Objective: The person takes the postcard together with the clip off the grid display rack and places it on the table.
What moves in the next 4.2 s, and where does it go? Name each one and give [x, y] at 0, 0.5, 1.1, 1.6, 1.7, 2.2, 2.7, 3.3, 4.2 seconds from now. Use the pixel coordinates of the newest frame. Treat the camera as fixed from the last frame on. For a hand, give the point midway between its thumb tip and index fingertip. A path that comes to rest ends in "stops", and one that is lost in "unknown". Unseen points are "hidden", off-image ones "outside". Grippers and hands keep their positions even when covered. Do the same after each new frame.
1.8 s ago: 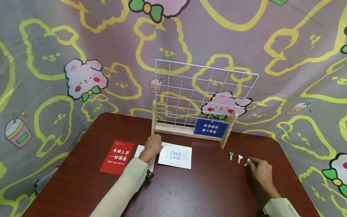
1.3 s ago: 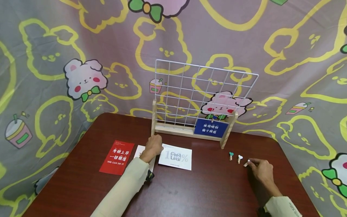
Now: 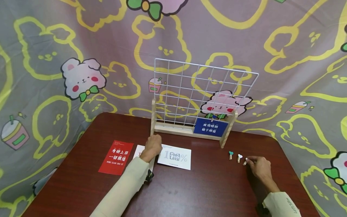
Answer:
left hand: [159, 146] [159, 145] [166, 142] [171, 140] [172, 140] [176, 138] [181, 136] [186, 134] [190, 133]
right hand: [248, 160] [248, 159] [250, 154] [244, 145] [243, 144] [238, 140] [231, 135] [221, 129] [216, 120]

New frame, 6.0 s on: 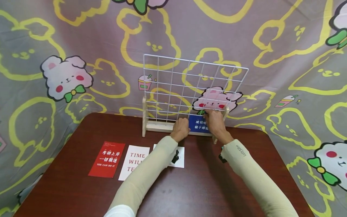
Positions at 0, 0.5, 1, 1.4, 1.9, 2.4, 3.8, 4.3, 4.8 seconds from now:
blue postcard with Chinese text: [201, 124] [200, 124] [200, 124] [200, 124] [200, 125] [200, 127] [197, 132] [195, 135] [193, 136]
wooden clip with dark blue top: [205, 115] [204, 115] [205, 114] [205, 114] [205, 115] [206, 115] [211, 118] [216, 120] [221, 124]
left hand: [187, 127] [187, 125] [188, 124] [187, 124] [187, 125] [186, 126] [181, 131] [178, 135] [176, 136]
right hand: [204, 114] [205, 112] [205, 111] [205, 111] [206, 112] [207, 112] [211, 115] [216, 120] [221, 121]

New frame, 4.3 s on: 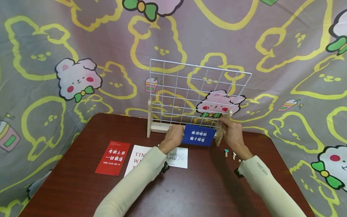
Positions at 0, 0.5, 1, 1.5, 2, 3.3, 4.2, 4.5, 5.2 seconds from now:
blue postcard with Chinese text: [198, 136] [197, 137] [194, 139] [192, 142] [189, 146] [180, 154] [176, 165] [175, 168] [173, 173]
wooden clip with dark blue top: [219, 122] [224, 125] [227, 129] [231, 133] [235, 137] [244, 146] [251, 152] [253, 154] [253, 157]
left hand: [182, 135] [180, 137] [178, 139] [175, 142] [171, 146] [162, 156] [157, 165] [155, 168] [152, 173]
right hand: [220, 121] [225, 123] [228, 127] [234, 130] [237, 134] [246, 143] [254, 149] [257, 151] [257, 155]

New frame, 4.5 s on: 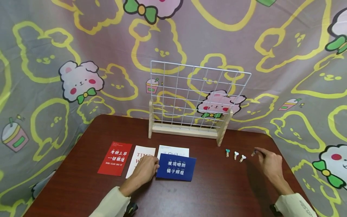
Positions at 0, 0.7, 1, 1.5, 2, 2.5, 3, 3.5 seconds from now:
blue postcard with Chinese text: [176, 168] [174, 173] [172, 176] [172, 178] [172, 180] stops
wooden clip with dark blue top: [254, 154] [254, 157] [253, 159] [253, 163] [251, 165] [250, 165] [249, 163] [248, 163]
left hand: [157, 168] [153, 173] [152, 176] [152, 179] [151, 181] [151, 181] [150, 179] [151, 178]
right hand: [258, 150] [258, 154] [257, 157] [256, 160] [254, 163] [253, 162] stops

